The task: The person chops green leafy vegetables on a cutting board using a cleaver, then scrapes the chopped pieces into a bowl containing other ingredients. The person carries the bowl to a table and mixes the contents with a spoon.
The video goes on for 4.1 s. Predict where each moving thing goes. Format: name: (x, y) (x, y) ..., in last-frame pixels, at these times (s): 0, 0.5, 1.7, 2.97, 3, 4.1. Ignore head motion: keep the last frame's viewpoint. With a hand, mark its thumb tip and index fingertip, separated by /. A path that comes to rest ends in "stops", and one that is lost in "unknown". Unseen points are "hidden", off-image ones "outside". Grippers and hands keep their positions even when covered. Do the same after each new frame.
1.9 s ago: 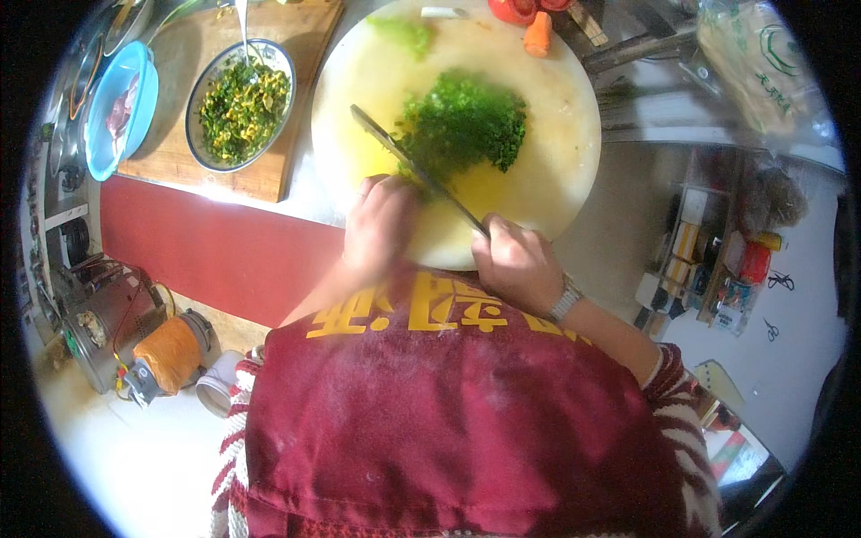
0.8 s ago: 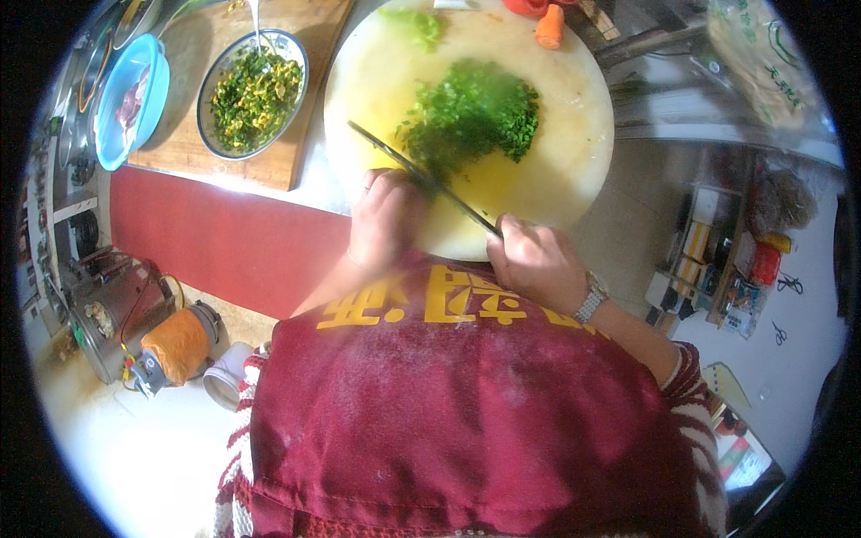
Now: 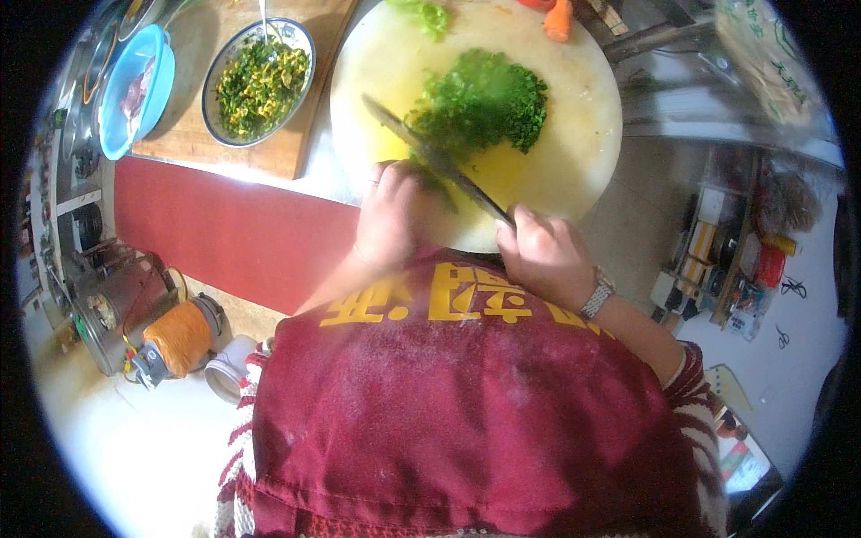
steel cleaver with wooden handle: (437, 159) (445, 154) (452, 149) (427, 170) (427, 169) (401, 157)
left hand: (429, 198)/(422, 179) (426, 205)/(410, 176) (416, 213)/(419, 201) (412, 198)/(417, 187) (413, 201)/(418, 187) (402, 196)/(407, 186)
right hand: (500, 227)/(515, 229) (507, 222)/(522, 226) (511, 220)/(526, 229) (493, 231)/(510, 234) (492, 231)/(509, 234) (463, 209)/(483, 216)

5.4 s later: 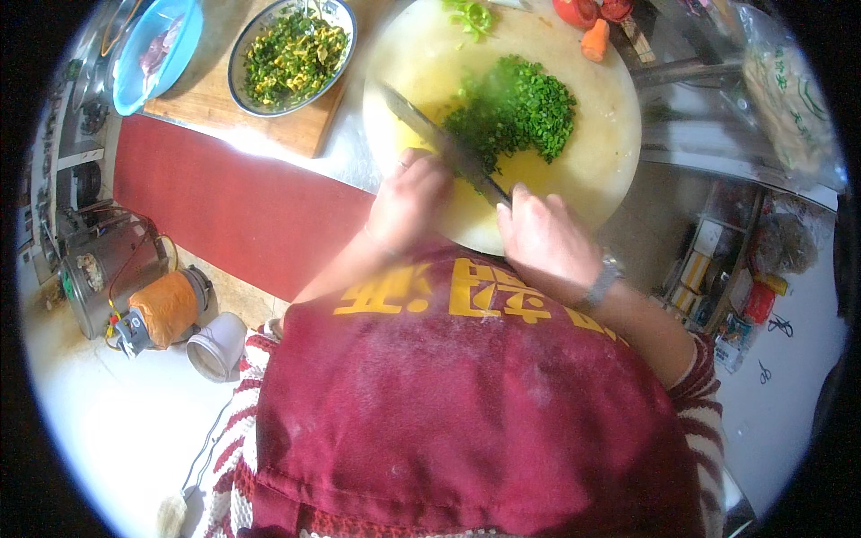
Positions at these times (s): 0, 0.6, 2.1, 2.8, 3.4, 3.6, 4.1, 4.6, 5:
steel cleaver with wooden handle: (445, 144) (438, 138) (436, 147) (430, 153) (450, 137) (507, 105) (497, 120) (521, 118) (523, 113)
left hand: (440, 185)/(449, 175) (431, 185)/(435, 177) (417, 198)/(416, 193) (391, 241)/(392, 236) (376, 257)/(383, 250) (376, 256)/(379, 246) (408, 233)/(398, 225) (392, 233)/(384, 217) (390, 230)/(381, 216)
right hand: (500, 206)/(520, 213) (491, 194)/(507, 203) (483, 207)/(498, 221) (476, 210)/(494, 223) (488, 185)/(503, 200) (543, 172)/(551, 195) (539, 176)/(550, 182) (555, 178)/(563, 186) (558, 170)/(567, 179)

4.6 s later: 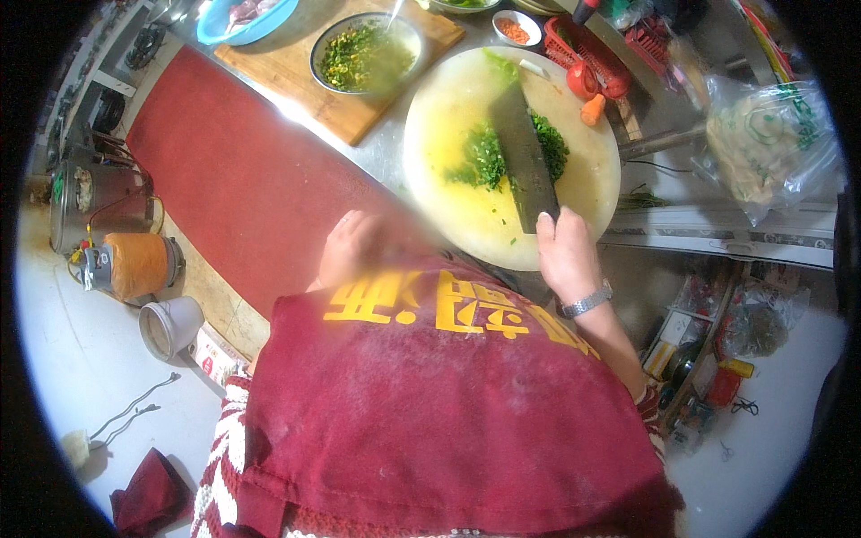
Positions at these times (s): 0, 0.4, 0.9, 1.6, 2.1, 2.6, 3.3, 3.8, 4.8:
steel cleaver with wooden handle: (522, 157) (524, 153) (496, 149) (508, 134) (494, 122) (491, 123) (511, 127) (511, 123) (506, 109)
left hand: (384, 244)/(381, 226) (382, 241)/(378, 225) (376, 241)/(373, 224) (372, 232)/(375, 218) (377, 236)/(370, 219) (380, 234)/(376, 222) (386, 243)/(366, 213) (376, 227)/(373, 213) (376, 230)/(367, 225)
right hand: (544, 213)/(550, 226) (547, 207)/(555, 220) (525, 199)/(534, 211) (533, 188)/(541, 197) (522, 172)/(531, 187) (514, 176)/(525, 194) (537, 171)/(547, 184) (537, 165)/(548, 188) (537, 153)/(545, 182)

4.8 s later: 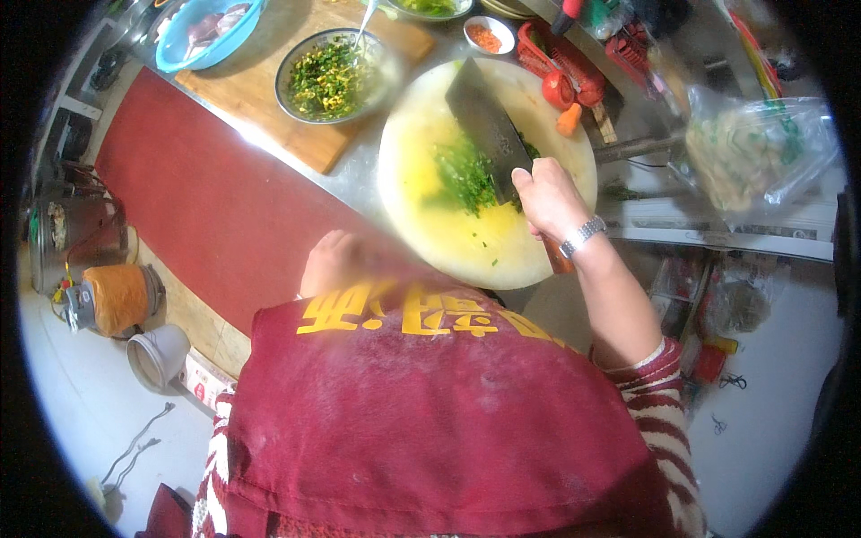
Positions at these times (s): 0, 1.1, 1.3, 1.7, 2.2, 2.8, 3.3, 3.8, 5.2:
steel cleaver with wooden handle: (490, 132) (481, 141) (475, 142) (470, 140) (467, 137) (463, 133) stops
left hand: (368, 257)/(359, 252) (355, 268)/(353, 253) (356, 266)/(352, 258) (359, 273)/(352, 263) (366, 284)/(360, 274) (365, 278)/(361, 276) (355, 281)/(355, 273) (348, 288)/(350, 274) (349, 272)/(350, 260)
right hand: (521, 174)/(530, 201) (511, 185)/(523, 212) (499, 179)/(514, 195) (491, 187)/(505, 200) (487, 181)/(500, 202) (493, 172)/(502, 199) (499, 170)/(505, 191) (497, 173)/(514, 188) (489, 173)/(501, 182)

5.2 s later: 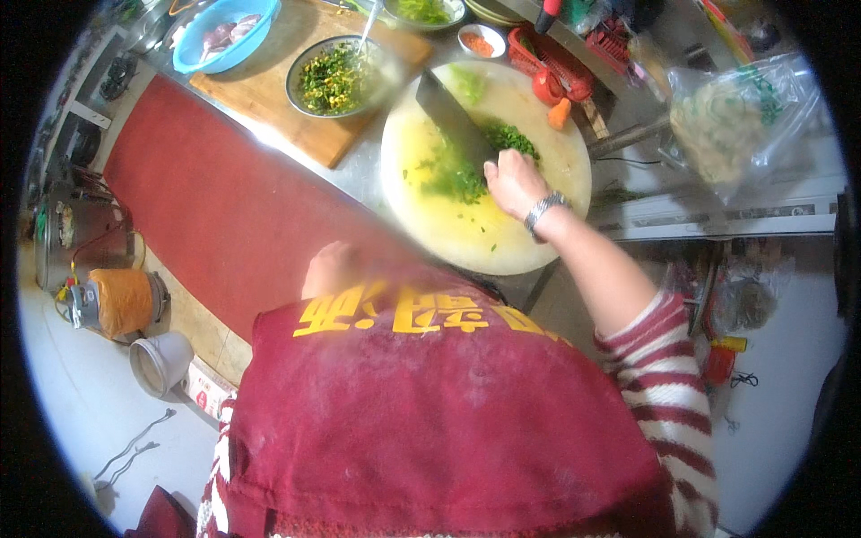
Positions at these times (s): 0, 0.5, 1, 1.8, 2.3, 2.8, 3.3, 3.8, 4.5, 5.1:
steel cleaver with wooden handle: (456, 124) (472, 101) (487, 122) (484, 143) (479, 129) (500, 133) (535, 139) (437, 47) (391, 65) (335, 93)
left hand: (353, 264)/(353, 253) (356, 262)/(353, 257) (354, 266)/(354, 262) (371, 228)/(373, 225) (390, 259)/(381, 249) (378, 253)/(369, 237) (360, 145)/(364, 134) (392, 130)/(417, 97) (321, 83)/(315, 61) (371, 101)/(397, 66)
right hand: (485, 161)/(497, 171) (506, 128)/(523, 149) (520, 158)/(533, 175) (519, 181)/(532, 190) (520, 160)/(536, 171) (529, 173)/(539, 188) (542, 186)/(541, 201) (434, 113)/(437, 107) (412, 118)/(418, 112) (382, 127)/(381, 123)

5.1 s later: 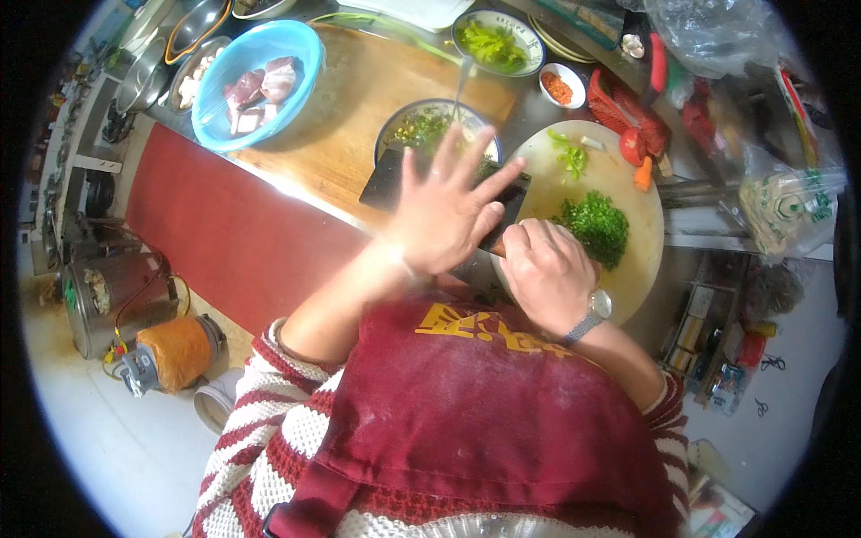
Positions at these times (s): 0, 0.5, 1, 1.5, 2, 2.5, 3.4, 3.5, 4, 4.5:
steel cleaver with wooden handle: (451, 199) (505, 206) (665, 251) (625, 299) (598, 284) (598, 288) (507, 169) (510, 169) (504, 166) (498, 189)
chopped green leafy vegetables: (592, 229) (592, 229) (592, 229) (592, 229) (614, 242) (615, 249) (461, 153) (450, 159) (420, 149) hidden
left hand: (492, 206)/(517, 162) (441, 169)/(435, 135) (473, 182)/(470, 177) (563, 219)/(544, 187) (603, 241)/(597, 224) (600, 252)/(602, 240) (405, 129)/(424, 128) (399, 125)/(420, 128) (487, 159)/(485, 133) (444, 109)/(438, 104)
right hand: (516, 250)/(518, 249) (558, 274)/(566, 262) (665, 313)/(655, 314) (623, 337)/(609, 344) (602, 321)/(588, 337) (591, 329)/(576, 343) (527, 221)/(523, 238) (531, 222)/(525, 236) (522, 212)/(517, 230) (530, 239)/(528, 257)

